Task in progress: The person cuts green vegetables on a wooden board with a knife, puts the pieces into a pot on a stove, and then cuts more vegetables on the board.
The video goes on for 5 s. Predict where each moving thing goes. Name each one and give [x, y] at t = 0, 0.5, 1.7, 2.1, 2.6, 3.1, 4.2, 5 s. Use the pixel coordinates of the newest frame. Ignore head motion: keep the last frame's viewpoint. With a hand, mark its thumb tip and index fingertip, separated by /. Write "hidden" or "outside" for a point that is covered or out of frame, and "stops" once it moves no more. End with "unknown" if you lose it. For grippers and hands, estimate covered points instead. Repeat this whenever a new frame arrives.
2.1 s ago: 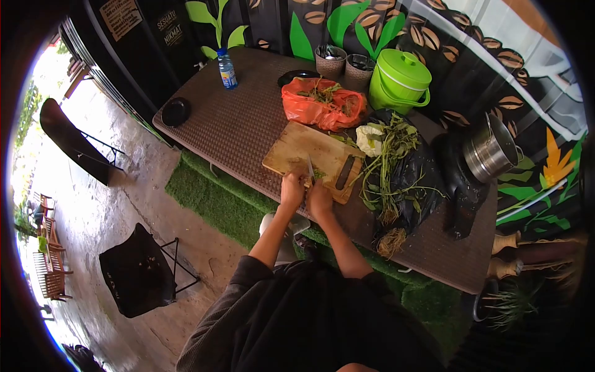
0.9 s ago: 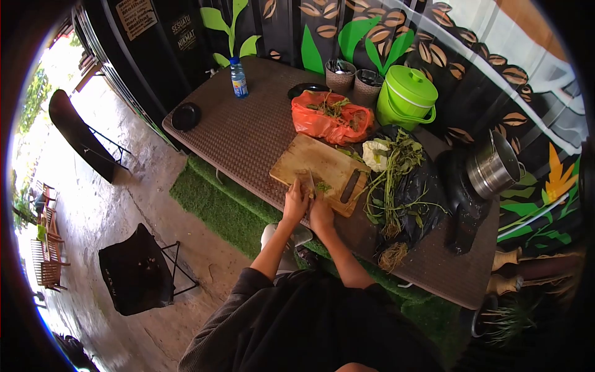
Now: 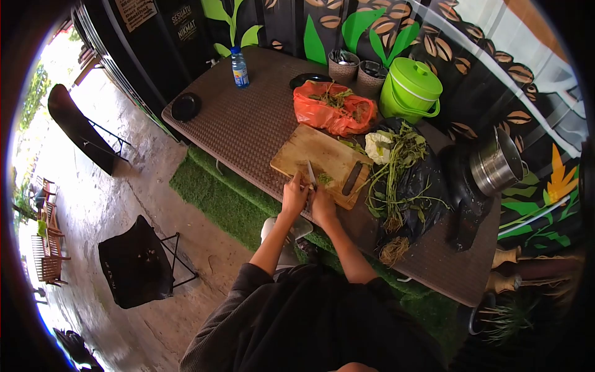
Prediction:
kitchen knife with black handle: [312, 177] [311, 178] [326, 180] [318, 184] [324, 190] [326, 188] [346, 200] [354, 188]
left hand: [307, 183]/[302, 177] [307, 180]/[300, 172] [314, 172]/[310, 162] [319, 178]/[308, 158] [327, 184]/[317, 157] [318, 168]/[312, 157] [302, 171]/[303, 164] [300, 173]/[302, 165]
right hand: [312, 189]/[318, 188] [310, 190]/[316, 191] [327, 188]/[332, 188] [322, 192]/[329, 185] [326, 195]/[333, 189] [332, 197]/[340, 193] [351, 209]/[356, 213] [356, 200]/[360, 201]

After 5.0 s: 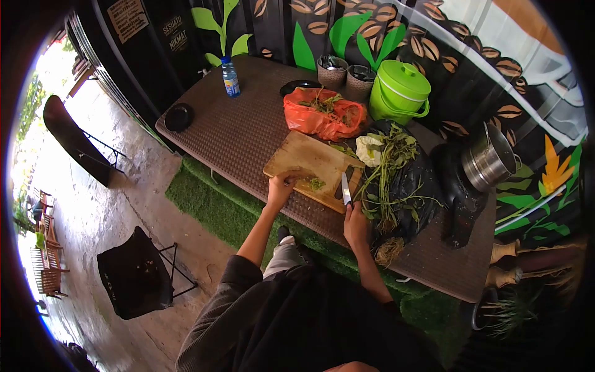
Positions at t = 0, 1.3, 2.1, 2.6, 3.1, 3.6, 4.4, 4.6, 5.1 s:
kitchen knife with black handle: [346, 192] [309, 177] [358, 127] [504, 153] [520, 170] [517, 171] [523, 176] [524, 171] [495, 184]
chopped green vegetable pieces: [315, 184] [307, 178] [352, 114] [503, 133] [518, 160] [508, 161] [508, 161] [508, 161] hidden
left hand: [292, 179]/[294, 171] [304, 180]/[305, 169] [346, 112]/[352, 103] [497, 133]/[500, 124] [513, 158]/[513, 153] [501, 151]/[504, 151] [507, 149]/[510, 153] [505, 146]/[510, 148] [480, 139]/[486, 138]
right hand: [349, 203]/[353, 204] [311, 190]/[313, 195] [360, 127]/[358, 137] [508, 143]/[501, 150] [523, 168]/[519, 172] [520, 188]/[521, 186] [529, 187]/[529, 191] [526, 178]/[529, 182] [498, 194]/[498, 199]

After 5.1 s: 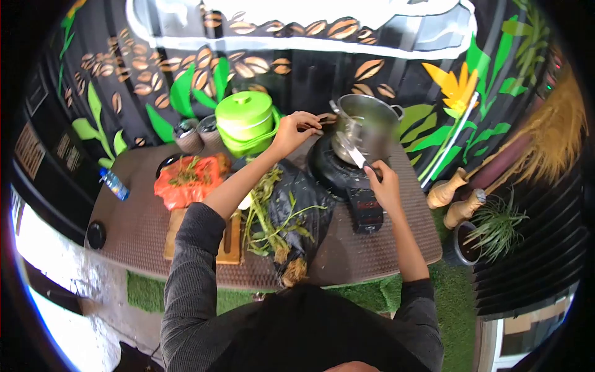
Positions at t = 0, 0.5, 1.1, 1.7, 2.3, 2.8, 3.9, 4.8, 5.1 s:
kitchen knife with black handle: [359, 159] [265, 214] [217, 235] [199, 245] [193, 250] [191, 252] [290, 180] [399, 138] [410, 140]
left hand: [314, 128]/[319, 122] [189, 202]/[190, 198] [188, 241]/[188, 238] [186, 242]/[186, 237] [182, 239]/[184, 232] [180, 242]/[181, 237] [282, 160]/[283, 153] [362, 115]/[367, 107] [368, 113]/[369, 108]
right hand: [367, 167]/[373, 170] [280, 221]/[284, 216] [228, 243]/[229, 240] [206, 255]/[208, 252] [197, 258]/[202, 253] [197, 260]/[201, 254] [298, 189]/[299, 184] [411, 153]/[411, 141] [421, 152]/[422, 143]

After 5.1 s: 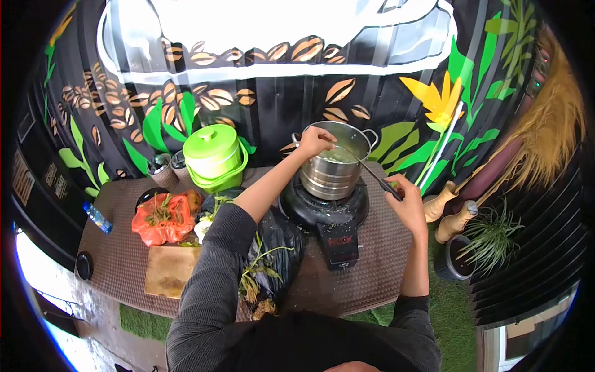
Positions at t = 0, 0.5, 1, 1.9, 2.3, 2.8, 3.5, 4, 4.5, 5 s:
kitchen knife with black handle: [377, 178] [292, 237] [247, 273] [242, 297] [238, 283] [227, 264] [172, 265] [174, 268] [175, 259] [145, 212]
long leafy green stem: hidden hidden hidden [212, 247] [202, 240] [153, 251] [166, 270] [170, 269] [165, 259] [146, 269]
left hand: [333, 145]/[334, 139] [248, 185]/[249, 179] [211, 259]/[217, 255] [202, 251]/[207, 251] [185, 233]/[187, 228] [152, 227]/[157, 221] [163, 266]/[164, 261] [166, 268]/[168, 263] [160, 272]/[162, 266] [133, 255]/[137, 252]
right hand: [389, 191]/[390, 180] [309, 246]/[308, 237] [256, 281]/[257, 272] [251, 305]/[253, 298] [246, 292]/[249, 286] [230, 283]/[232, 274] [173, 276]/[177, 263] [172, 275]/[180, 263] [171, 260]/[177, 252] [144, 211]/[147, 217]

